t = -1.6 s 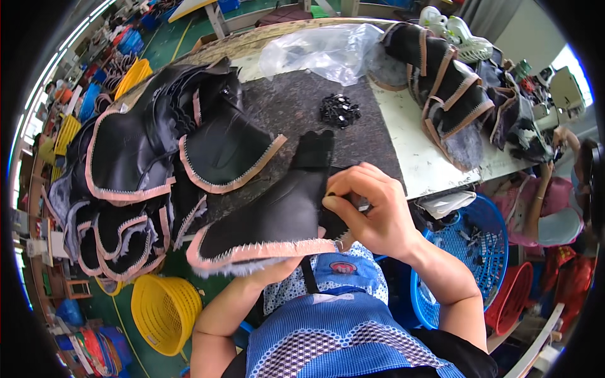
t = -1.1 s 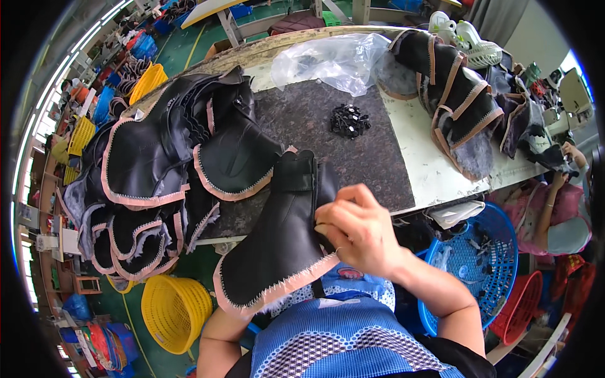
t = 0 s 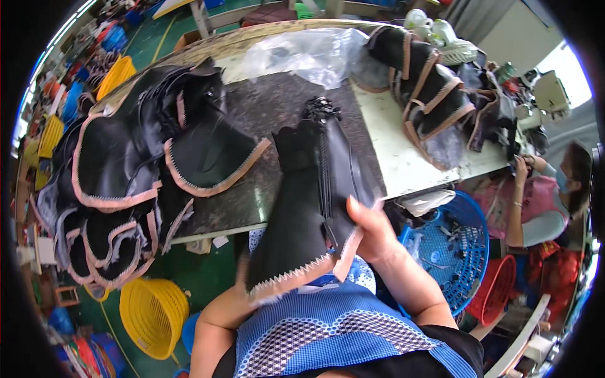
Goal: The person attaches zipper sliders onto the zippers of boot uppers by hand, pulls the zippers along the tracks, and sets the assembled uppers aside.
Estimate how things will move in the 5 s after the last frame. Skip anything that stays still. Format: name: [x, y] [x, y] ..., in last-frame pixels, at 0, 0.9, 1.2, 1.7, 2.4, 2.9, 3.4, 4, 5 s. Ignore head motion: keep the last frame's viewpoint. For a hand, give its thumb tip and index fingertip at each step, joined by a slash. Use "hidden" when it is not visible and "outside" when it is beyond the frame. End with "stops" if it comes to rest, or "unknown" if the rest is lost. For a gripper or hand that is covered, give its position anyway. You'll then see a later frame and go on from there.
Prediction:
black boot upper with pink trim: [307, 208] [361, 50] stops
black boot upper with pink trim: [210, 142] [215, 111] [222, 151] [196, 164] [207, 148] [183, 166] [156, 204] [205, 174] [231, 156]
small black zipper slider: hidden [327, 104] [339, 125] [288, 193] [320, 176] [220, 216] [195, 219] [261, 208] [296, 173]
left hand: [330, 248]/[332, 215] [243, 156]/[244, 148] [276, 207]/[268, 198] [292, 203]/[284, 189] [251, 181]/[248, 182] [205, 187]/[205, 200] [213, 241]/[237, 265] [265, 193]/[282, 181] [295, 175]/[300, 164]
right hand: [353, 199]/[336, 174] [338, 101]/[340, 97] [348, 125]/[349, 117] [299, 192]/[297, 184] [325, 168]/[323, 170] [231, 219]/[227, 210] [196, 207]/[197, 209] [271, 203]/[268, 200] [309, 177]/[306, 169]

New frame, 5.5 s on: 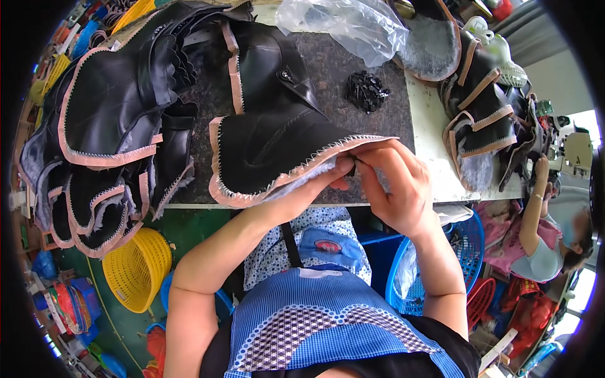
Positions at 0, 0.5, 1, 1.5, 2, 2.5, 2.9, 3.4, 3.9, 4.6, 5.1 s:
black boot upper with pink trim: [279, 128] [270, 127] [90, 238] [232, 154] [237, 167] [192, 250] [213, 302] [207, 187] [248, 163] [265, 162] [254, 166]
small black zipper slider: [354, 163] [356, 176] hidden hidden hidden hidden hidden hidden [294, 173] [309, 164] [291, 179]
left hand: [349, 166]/[353, 152] [352, 186]/[355, 164] unknown
right hand: [370, 167]/[370, 161] [367, 179]/[367, 166] [314, 108]/[314, 52] [291, 155]/[294, 144] [314, 196]/[320, 187] [298, 253]/[296, 238] [306, 261]/[306, 248] [276, 171]/[276, 176] [306, 171]/[299, 164] [321, 169]/[314, 161] [324, 182]/[319, 158]

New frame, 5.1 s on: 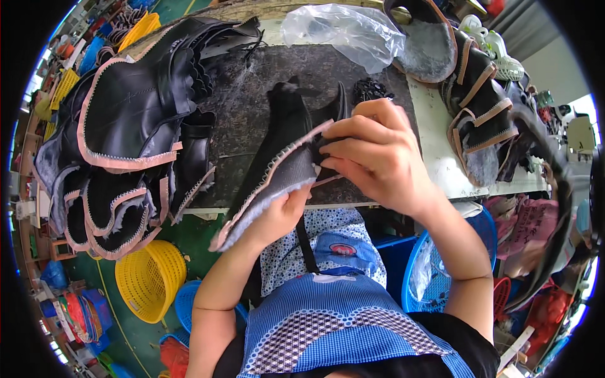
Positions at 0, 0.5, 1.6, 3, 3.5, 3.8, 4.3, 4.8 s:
black boot upper with pink trim: [282, 156] [269, 157] [273, 162] [283, 192] [286, 175] [290, 149] [477, 92] [447, 64]
small black zipper slider: [313, 168] [297, 182] hidden hidden hidden hidden hidden hidden
left hand: [312, 185]/[312, 171] [293, 188]/[294, 181] [297, 206]/[299, 199] [289, 238]/[292, 210] [292, 244]/[277, 196] [301, 231]/[323, 184] [423, 188]/[426, 182] [344, 88]/[336, 61]
right hand: [342, 169]/[337, 147] [312, 183]/[318, 175] [316, 184]/[318, 181] [351, 174]/[366, 133] [357, 167]/[373, 127] [397, 194]/[420, 106] [506, 83]/[506, 71] [440, 69]/[439, 59]

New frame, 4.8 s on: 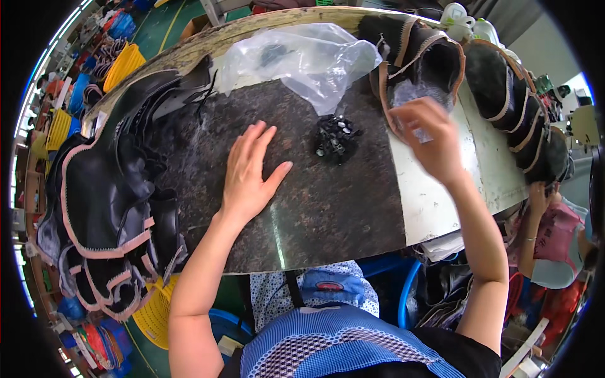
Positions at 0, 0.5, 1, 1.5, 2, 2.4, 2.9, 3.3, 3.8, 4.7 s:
black boot upper with pink trim: [104, 189] [104, 189] [104, 204] [198, 223] [246, 231] [261, 225] [269, 214] [269, 204] [264, 202] [242, 201]
small black zipper slider: hidden [365, 172] [369, 229] [327, 284] [338, 331] [347, 365] [412, 327] [402, 302] [371, 331] [349, 310]
left hand: [288, 165]/[274, 133] [121, 278]/[110, 259] [102, 293]/[95, 289] [234, 332]/[229, 334] [312, 341]/[319, 337] [330, 351]/[332, 345] [344, 325]/[347, 326] [343, 310]/[340, 308] [357, 340]/[335, 330] [297, 292]/[316, 306]
right hand: [411, 116]/[407, 105] [375, 176]/[378, 174] [373, 233]/[375, 223] [335, 293]/[329, 279] [330, 351]/[328, 346] [355, 375]/[347, 362] [412, 336]/[402, 329] [401, 314]/[398, 307] [366, 349]/[372, 343] [350, 318]/[347, 317]

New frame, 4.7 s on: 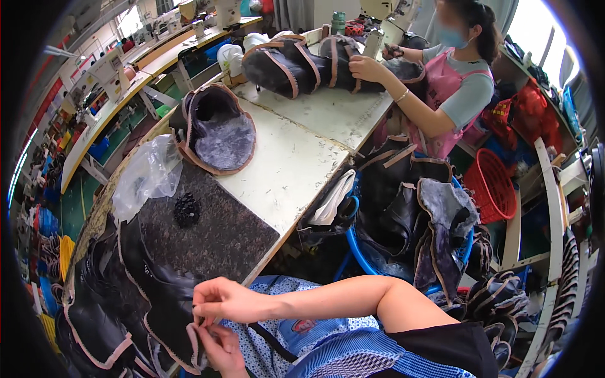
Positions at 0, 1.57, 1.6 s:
black boot upper with pink trim: [163, 298] [177, 339] [177, 340]
small black zipper slider: [195, 307] [215, 336] [215, 337]
left hand: [196, 325]/[220, 331] [213, 338]/[220, 332] [213, 339]/[220, 333]
right hand: [199, 312]/[204, 315] [220, 337]/[214, 333] [220, 338]/[214, 334]

